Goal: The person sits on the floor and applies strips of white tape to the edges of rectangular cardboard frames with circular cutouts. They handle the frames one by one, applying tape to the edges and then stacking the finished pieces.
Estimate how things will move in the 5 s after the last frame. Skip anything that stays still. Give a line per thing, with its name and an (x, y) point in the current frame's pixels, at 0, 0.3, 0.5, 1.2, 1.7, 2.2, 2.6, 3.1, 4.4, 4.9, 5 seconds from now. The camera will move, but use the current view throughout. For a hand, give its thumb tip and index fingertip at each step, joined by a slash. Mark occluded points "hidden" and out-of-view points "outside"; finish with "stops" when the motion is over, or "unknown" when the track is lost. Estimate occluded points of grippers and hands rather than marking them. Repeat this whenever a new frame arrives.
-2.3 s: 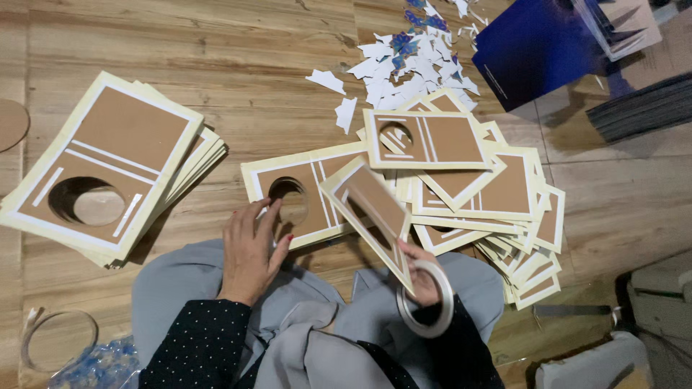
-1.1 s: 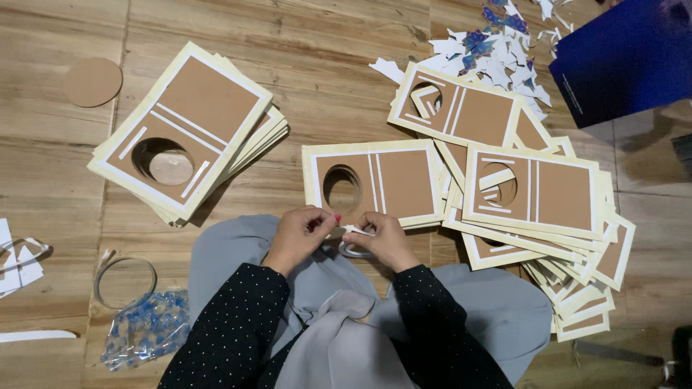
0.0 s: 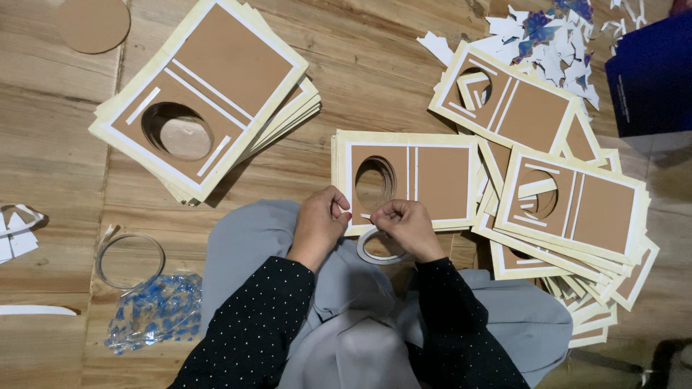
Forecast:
white tape roll: (383, 244) (383, 243) (384, 242) (400, 245) (409, 249) (407, 249) (440, 241) (437, 246) (385, 186) stops
left hand: (347, 216)/(345, 210) (347, 217)/(345, 210) (347, 217)/(345, 210) (358, 217)/(343, 207) (359, 219)/(344, 209) (378, 228)/(385, 214) (375, 238)/(383, 218) (344, 238)/(304, 195) (354, 161)/(350, 149) (359, 152)/(347, 150) (357, 152)/(346, 151)
right hand: (376, 220)/(376, 219) (375, 221)/(373, 219) (374, 222)/(373, 219) (379, 218)/(390, 214) (395, 221)/(394, 215) (393, 217)/(397, 214) (400, 211)/(396, 209) (433, 217)/(436, 190) (373, 157)/(375, 152) stops

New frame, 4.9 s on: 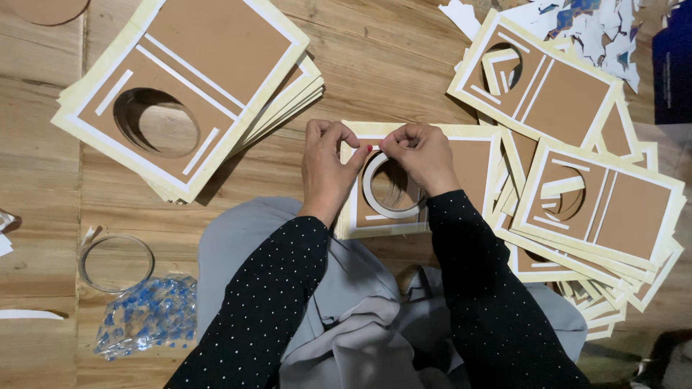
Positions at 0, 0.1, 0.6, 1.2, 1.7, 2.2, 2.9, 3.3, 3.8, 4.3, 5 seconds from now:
white tape roll: (394, 185) (394, 185) (425, 183) (423, 184) (442, 179) (490, 281) (495, 328) (567, 344) (385, 254) (387, 253) (398, 254)
cardboard frame with round cutout: (421, 179) (421, 179) (421, 179) (421, 179) (421, 179) (421, 179) (491, 197) (585, 231) stops
left hand: (366, 149)/(353, 147) (365, 148)/(352, 148) (364, 148)/(348, 146) (365, 148)/(350, 147) (381, 171)/(395, 150) (390, 226)/(390, 219) (397, 290)/(383, 233) (359, 235)/(357, 190) (357, 222)/(358, 219) (350, 223)/(351, 216) (360, 223)/(348, 216)
right hand: (385, 148)/(386, 144) (386, 148)/(386, 143) (407, 149)/(408, 143) (409, 150)/(412, 148) (403, 149)/(409, 146) (472, 203)/(485, 210) (529, 273)/(531, 292) (611, 315)/(622, 310) (388, 222)/(384, 226) (377, 224)/(377, 219) (379, 223)/(381, 220)

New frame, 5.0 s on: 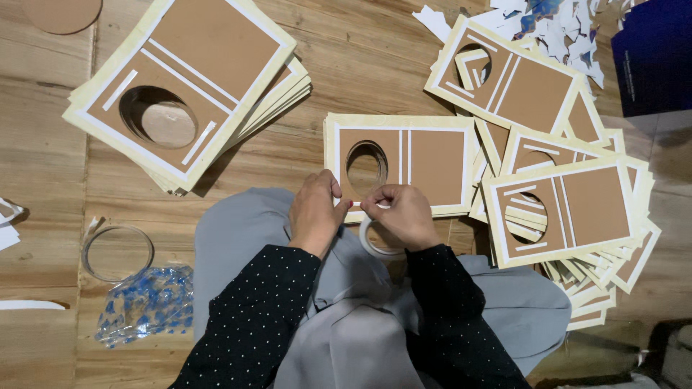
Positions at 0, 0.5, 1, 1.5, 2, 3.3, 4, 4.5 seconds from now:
white tape roll: (385, 233) (405, 235) (403, 235) (431, 232) (446, 259) (376, 168) (377, 167) (387, 170)
left hand: (348, 204)/(336, 197) (348, 205)/(336, 197) (350, 205)/(345, 194) (369, 229)/(373, 210) (371, 233)/(373, 208) (348, 138)/(347, 131) (361, 151)/(352, 132) (367, 154)/(361, 151)
right hand: (366, 205)/(368, 203) (388, 208)/(388, 202) (387, 206)/(391, 202) (393, 207)/(387, 200) (456, 201)/(455, 196) (366, 135)/(367, 134) (366, 136)/(367, 132) (372, 143)/(373, 142)

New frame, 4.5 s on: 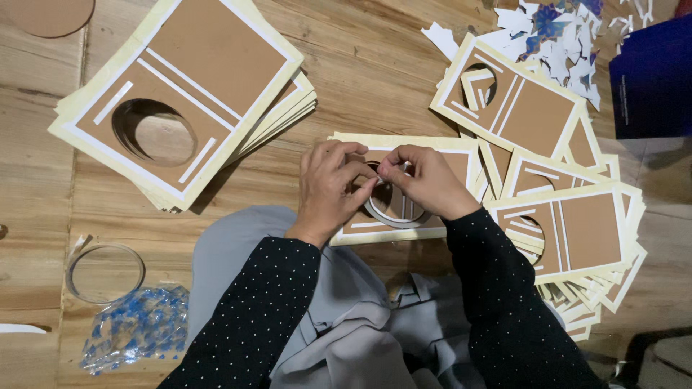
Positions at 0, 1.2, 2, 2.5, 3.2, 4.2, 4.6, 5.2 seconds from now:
white tape roll: (396, 199) (401, 203) (388, 191) (391, 190) (401, 193) (411, 192) stops
left hand: (376, 183)/(371, 180) (381, 185)/(379, 174) (343, 167)/(340, 159) (350, 164)/(340, 158) (353, 161)/(337, 155) (352, 162)/(337, 156) (352, 162)/(337, 156) (374, 179)/(384, 164)
right hand: (381, 169)/(381, 167) (392, 182)/(392, 181) (371, 163)/(370, 157) (372, 161)/(371, 157) (375, 167)/(375, 158) (392, 160)/(395, 159) stops

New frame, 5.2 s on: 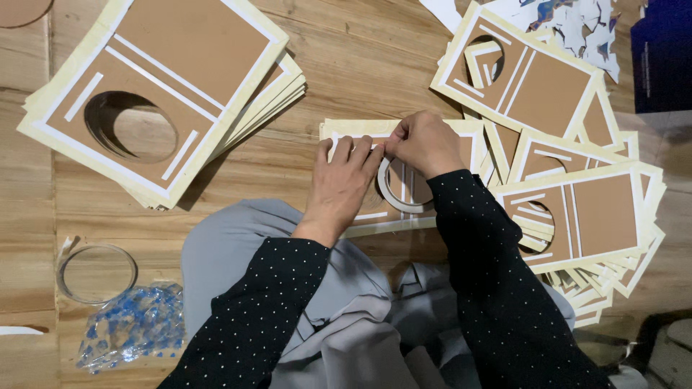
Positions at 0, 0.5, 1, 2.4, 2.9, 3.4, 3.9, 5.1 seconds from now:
white tape roll: (409, 182) (431, 176) (448, 165) (572, 334) (452, 290) (396, 254) (393, 252) (383, 248)
cardboard frame with round cutout: (404, 176) (411, 174) (409, 172) (588, 213) (588, 224) stops
left hand: (371, 167)/(380, 150) (357, 178)/(379, 150) (358, 174)/(381, 145) (366, 198)/(365, 169) (339, 184)/(342, 174) (384, 251)/(384, 228) (375, 232)/(369, 235) (344, 219)/(339, 204)
right hand: (390, 148)/(395, 149) (397, 136)/(397, 144) (403, 136)/(399, 133) (617, 281)/(609, 305) (461, 277)/(462, 266) (402, 223)/(390, 222) (389, 230)/(385, 227) (376, 217)/(376, 214)

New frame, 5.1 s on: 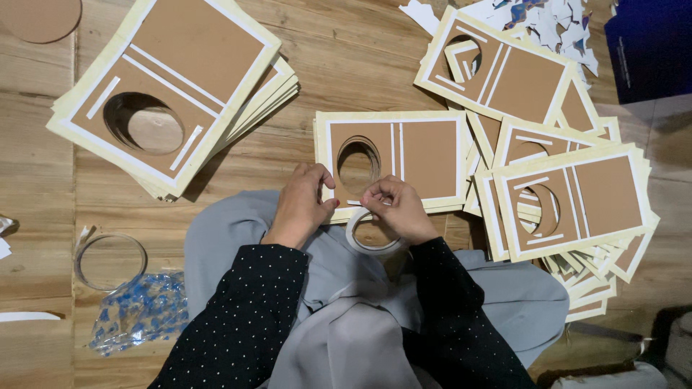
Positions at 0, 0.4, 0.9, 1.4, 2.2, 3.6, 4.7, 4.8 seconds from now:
white tape roll: (374, 230) (373, 234) (374, 232) (374, 233) (400, 227) (434, 222) (375, 162) (373, 163)
left hand: (335, 202)/(330, 188) (335, 203)/(330, 189) (337, 199)/(328, 190) (346, 204)/(330, 190) (346, 201)/(329, 187) (363, 219)/(373, 201) (329, 136)/(312, 115) (327, 135)/(312, 114)
right hand: (366, 201)/(365, 198) (360, 200)/(361, 198) (363, 199)/(361, 199) (359, 197)/(360, 197) (379, 204)/(379, 199) (427, 163)/(434, 158) (351, 138)/(353, 130) (349, 139)/(351, 132)

